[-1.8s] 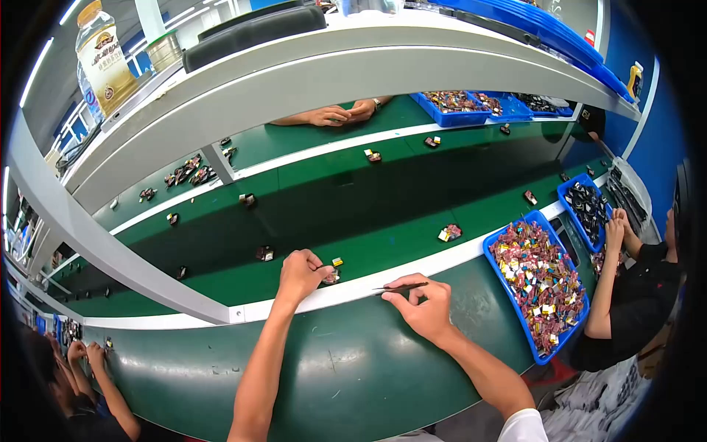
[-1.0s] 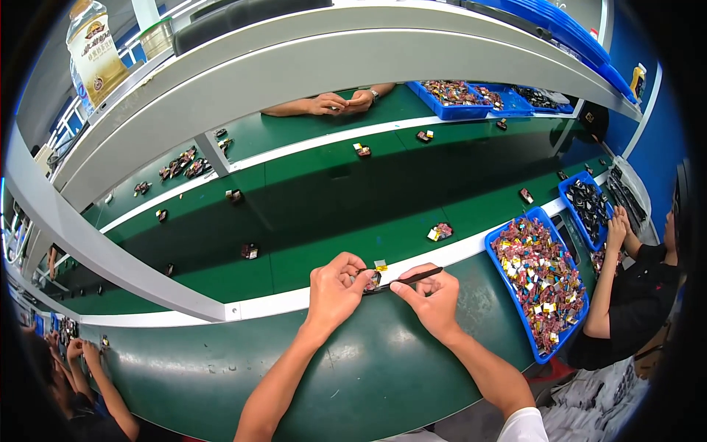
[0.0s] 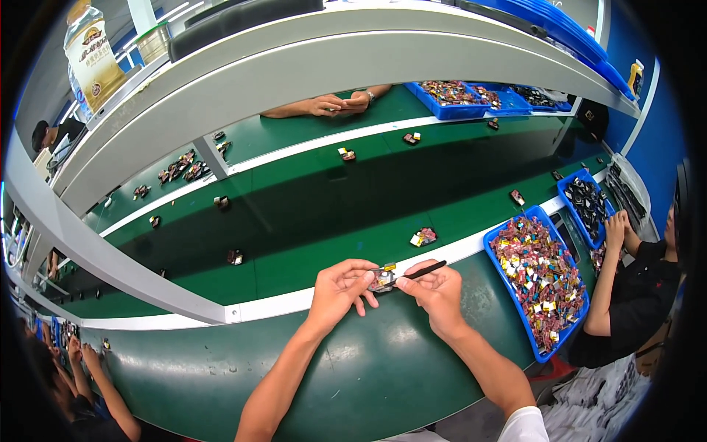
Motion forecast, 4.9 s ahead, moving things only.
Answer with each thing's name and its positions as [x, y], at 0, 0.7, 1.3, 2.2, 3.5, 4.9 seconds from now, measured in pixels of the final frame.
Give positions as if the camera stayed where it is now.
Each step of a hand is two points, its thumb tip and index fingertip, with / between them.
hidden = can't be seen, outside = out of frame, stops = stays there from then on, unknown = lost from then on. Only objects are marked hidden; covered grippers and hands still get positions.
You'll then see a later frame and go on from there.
black tweezers: [418, 274] [422, 275] [431, 277] [446, 270] [461, 273] [470, 258]
small black electronic module with battery: [382, 280] [391, 279] [410, 282] [454, 257] [487, 233] [421, 201]
left hand: [374, 275]/[376, 270] [375, 275]/[378, 267] [382, 278]/[388, 268] [402, 270]/[411, 261] [422, 257]/[425, 250] [401, 245]/[409, 237]
right hand: [401, 283]/[407, 274] [402, 284]/[409, 274] [412, 283]/[422, 273] [427, 278]/[435, 272] [445, 275]/[450, 271] [456, 261]/[461, 255]

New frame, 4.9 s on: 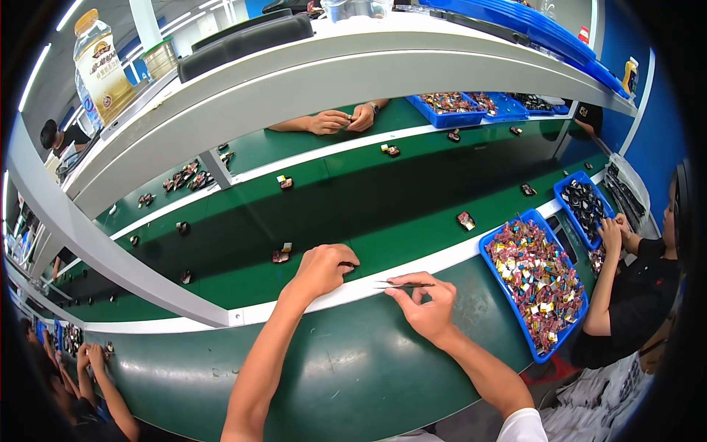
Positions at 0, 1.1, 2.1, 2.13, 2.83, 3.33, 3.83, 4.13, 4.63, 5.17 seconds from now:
black tweezers: [407, 285] [411, 281] [420, 274] [421, 274] [430, 275] [431, 278] [432, 280] [433, 279] [429, 291] [430, 301]
small black electronic module with battery: [347, 265] [376, 285] [388, 278] [388, 278] [397, 280] [400, 276] [403, 277] [407, 274] [410, 274] [414, 274]
left hand: [347, 266]/[355, 259] [371, 277]/[363, 281] [382, 277]/[383, 271] [383, 277]/[383, 270] [386, 273]/[393, 274] [391, 275]/[392, 269] [392, 273]/[395, 270] [394, 272]/[397, 269] [397, 274]/[399, 269] [402, 278]/[400, 271]
right hand: [391, 288]/[396, 282] [394, 290]/[401, 280] [405, 282]/[409, 276] [405, 283]/[410, 276] [411, 282]/[417, 276] [412, 284]/[418, 278] [413, 285]/[418, 282] [415, 285]/[420, 281] [415, 291]/[419, 290] [419, 296]/[416, 298]

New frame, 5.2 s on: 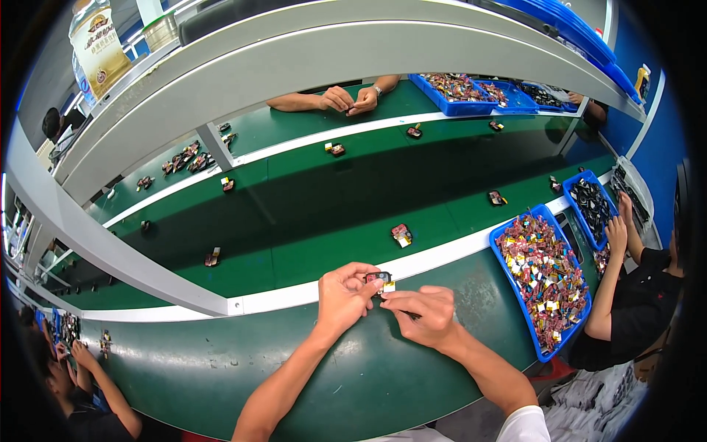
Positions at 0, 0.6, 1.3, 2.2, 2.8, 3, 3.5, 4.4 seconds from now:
black tweezers: [407, 308] [406, 292] [409, 290] [426, 275] [433, 269] stops
small black electronic module with battery: [380, 283] [274, 246] stops
small black electronic module with battery: [401, 235] [401, 235] [390, 252] [393, 272] [401, 272] [403, 271] [406, 274] [411, 273]
left hand: [380, 281]/[378, 272] [291, 222]/[279, 215] [378, 241]/[374, 240] [382, 268]/[383, 271] [390, 269]/[390, 269] [392, 268]/[393, 265] [393, 265]/[401, 264] [398, 267]/[407, 261]
right hand: [395, 302]/[391, 304] [397, 287]/[401, 286] [398, 290]/[405, 287] [412, 281]/[419, 274] [417, 277]/[423, 271] stops

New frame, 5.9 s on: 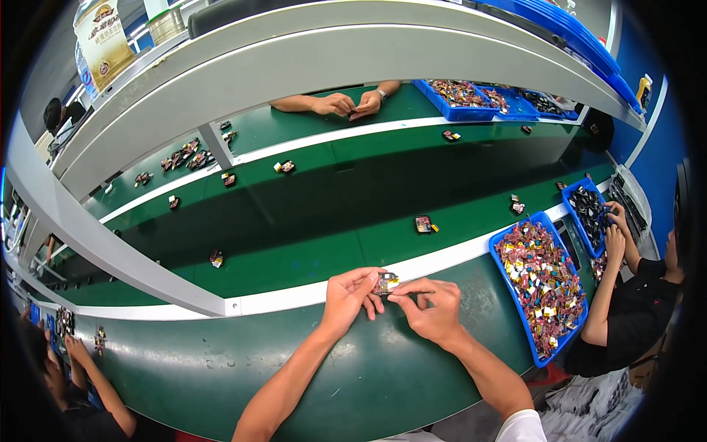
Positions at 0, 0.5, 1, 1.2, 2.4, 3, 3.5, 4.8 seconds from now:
black tweezers: [411, 293] [408, 295] [405, 299] [403, 287] [412, 290] [428, 282] [426, 286] [437, 280]
small black electronic module with battery: [387, 283] [389, 281] [395, 286] [380, 276] [267, 248] stops
small black electronic module with battery: [424, 224] [424, 224] [424, 224] [424, 224] [405, 249] [387, 280] [395, 284] [404, 280]
left hand: [377, 274]/[386, 272] [384, 280]/[387, 275] [382, 284]/[385, 281] [365, 272]/[367, 269] [390, 246]/[381, 243] [380, 277]/[378, 280] [391, 281]/[387, 281] [393, 277]/[397, 272]
right hand: [395, 295]/[400, 292] [395, 295]/[399, 293] [392, 297]/[395, 296] [395, 293]/[400, 290] [398, 294]/[405, 287] [412, 290]/[419, 283] [412, 292]/[419, 285] [418, 288]/[425, 280]

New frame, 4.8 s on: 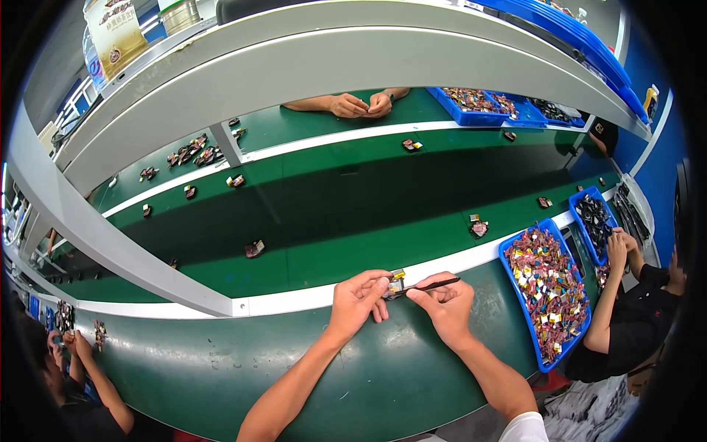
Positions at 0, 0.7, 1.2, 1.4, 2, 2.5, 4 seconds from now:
black tweezers: [431, 286] [429, 288] [429, 288] [429, 286] [425, 295] [423, 299] [421, 300]
small black electronic module with battery: [393, 286] [398, 286] [400, 285] [399, 284] [402, 281] [405, 279] [343, 223]
left hand: [386, 281]/[392, 276] [389, 281]/[395, 277] [391, 281]/[397, 276] [389, 280]/[395, 275] [390, 278]/[397, 274] [393, 278]/[398, 272] [315, 220]/[304, 214]

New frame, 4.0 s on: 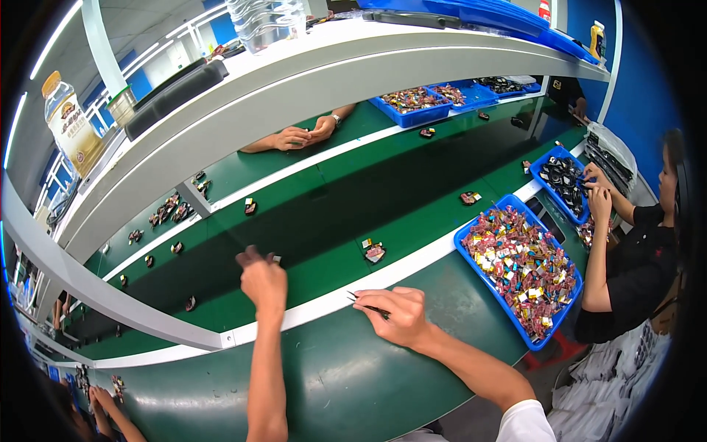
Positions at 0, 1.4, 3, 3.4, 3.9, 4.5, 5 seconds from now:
black tweezers: [370, 306] [402, 274] [397, 283] [399, 281] [401, 276] stops
small black electronic module with battery: [274, 260] [225, 284] stops
small black electronic module with battery: [374, 253] [350, 259] [350, 298] [352, 300] [357, 295] stops
left hand: [274, 254]/[263, 251] [355, 257]/[348, 266] [359, 291]/[360, 293] [364, 294]/[364, 292] [364, 290]/[369, 290] [359, 291]/[364, 281] [359, 291]/[366, 280]
right hand: [363, 304]/[362, 303] [386, 277]/[395, 279] [387, 290]/[391, 283] stops

